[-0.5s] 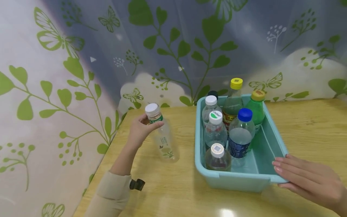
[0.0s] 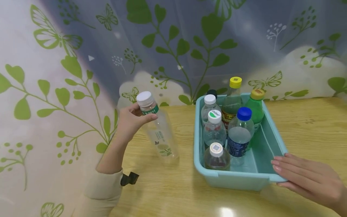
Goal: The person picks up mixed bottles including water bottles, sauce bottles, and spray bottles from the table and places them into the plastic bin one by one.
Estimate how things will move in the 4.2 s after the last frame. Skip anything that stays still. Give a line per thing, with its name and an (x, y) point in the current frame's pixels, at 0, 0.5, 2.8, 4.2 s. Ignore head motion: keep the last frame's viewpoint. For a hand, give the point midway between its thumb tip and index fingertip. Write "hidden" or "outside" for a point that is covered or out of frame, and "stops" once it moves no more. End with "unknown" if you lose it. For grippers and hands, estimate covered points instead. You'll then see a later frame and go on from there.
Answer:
clear tea bottle with white cap and green neck label: (159, 130) (157, 116) (265, 120) (251, 153)
left hand: (156, 109) (152, 93) (270, 90) (252, 141)

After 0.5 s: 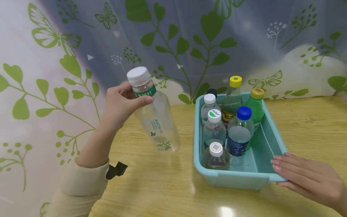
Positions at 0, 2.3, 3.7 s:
clear tea bottle with white cap and green neck label: (156, 116) (265, 120) (251, 153)
left hand: (152, 92) (270, 89) (252, 141)

